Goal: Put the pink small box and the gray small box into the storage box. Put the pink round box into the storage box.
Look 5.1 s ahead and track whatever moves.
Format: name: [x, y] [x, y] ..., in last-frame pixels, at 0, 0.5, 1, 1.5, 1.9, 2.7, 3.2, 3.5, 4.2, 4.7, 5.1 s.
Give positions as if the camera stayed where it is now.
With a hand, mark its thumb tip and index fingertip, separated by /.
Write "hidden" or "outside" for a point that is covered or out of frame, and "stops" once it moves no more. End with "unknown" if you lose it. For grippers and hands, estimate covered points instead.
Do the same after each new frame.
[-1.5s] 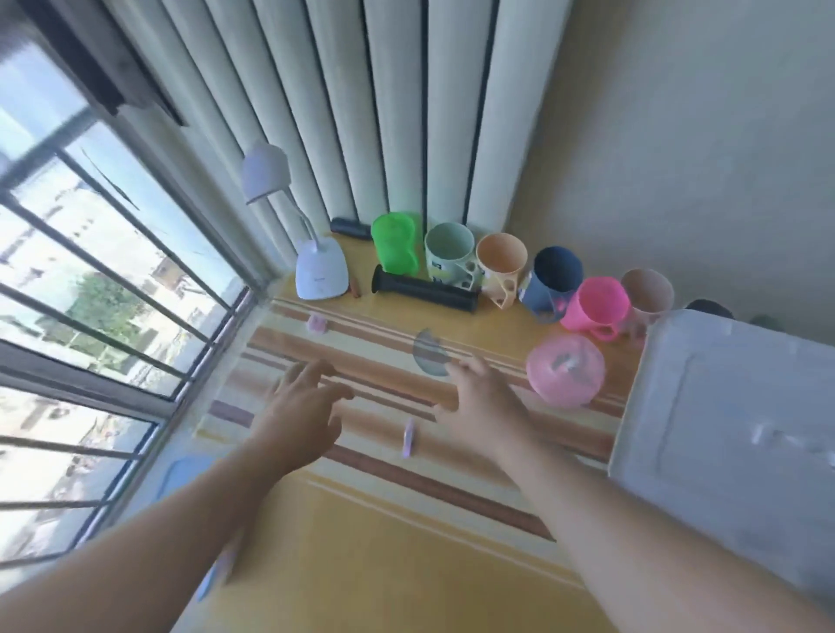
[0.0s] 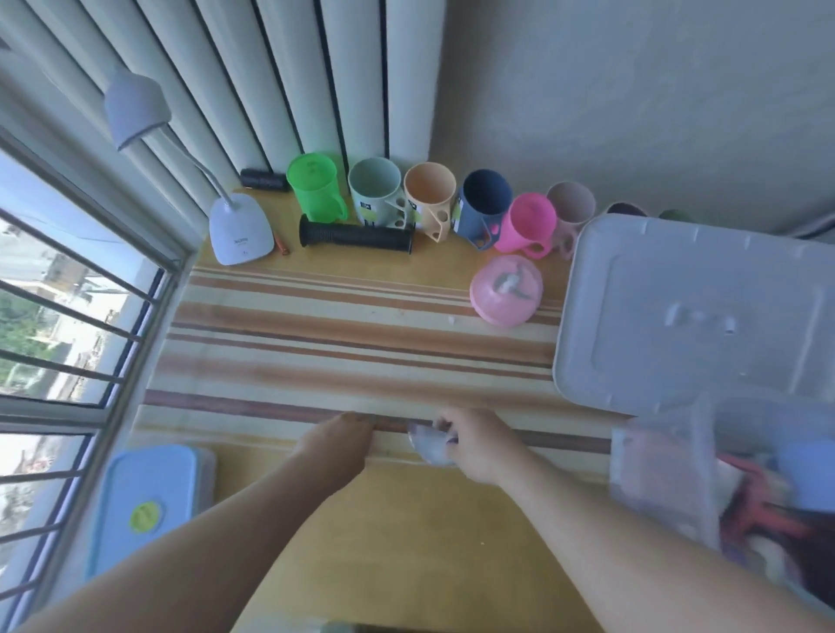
slim pink clip: hidden hidden outside [809, 574] [731, 478] [688, 465] stops
gray translucent half-round piece: [432, 444] [814, 465] outside hidden hidden hidden hidden hidden hidden hidden hidden
pink round box: [506, 290] [506, 290] [506, 290] [506, 290] [506, 290] [506, 290] [506, 290] [506, 290] [504, 289] [563, 358] outside
left hand: [357, 438]/[363, 434] [723, 516]/[708, 511] outside outside/[818, 606] [759, 564]/[766, 556] [753, 620]/[776, 605] [802, 623]/[796, 576] [539, 470]/[542, 418] [461, 369]/[463, 347] [575, 433]/[539, 294] outside
right hand: [453, 441]/[437, 430] [830, 497]/[831, 499] outside [833, 585]/[833, 589] [765, 505]/[754, 479] [725, 522]/[709, 480] [742, 498]/[734, 481] [763, 400]/[755, 380] [486, 320]/[516, 260] [571, 424]/[566, 285] outside

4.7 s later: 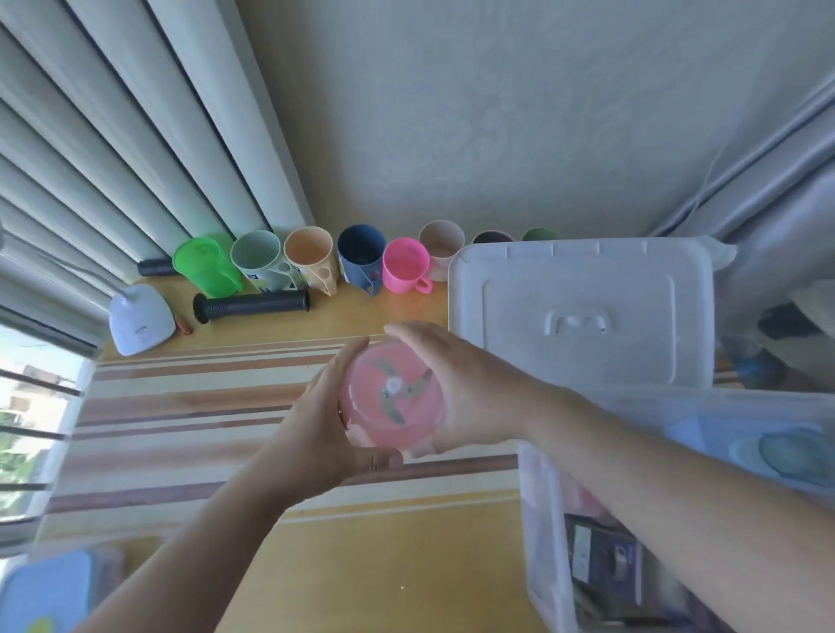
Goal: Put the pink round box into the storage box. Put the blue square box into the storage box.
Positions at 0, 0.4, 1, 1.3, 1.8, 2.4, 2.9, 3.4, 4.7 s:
pink round box: [391, 395] [755, 560] [647, 605] [631, 605] [610, 591] stops
blue-lidded box with yellow sticker: [52, 600] [52, 600] [52, 600] [52, 600] [52, 600] [52, 600] [71, 618] [195, 508] [587, 460]
left hand: [405, 466]/[366, 340] outside/[720, 476] outside/[616, 553] [600, 629]/[598, 529] [656, 605]/[597, 496] outside outside outside/[57, 513] [597, 543]/[594, 474]
right hand: [406, 456]/[388, 328] outside/[779, 496] outside/[648, 538] outside/[631, 541] [662, 598]/[640, 508] outside/[61, 559] [101, 579]/outside [200, 566]/[171, 447] [680, 518]/[649, 455]

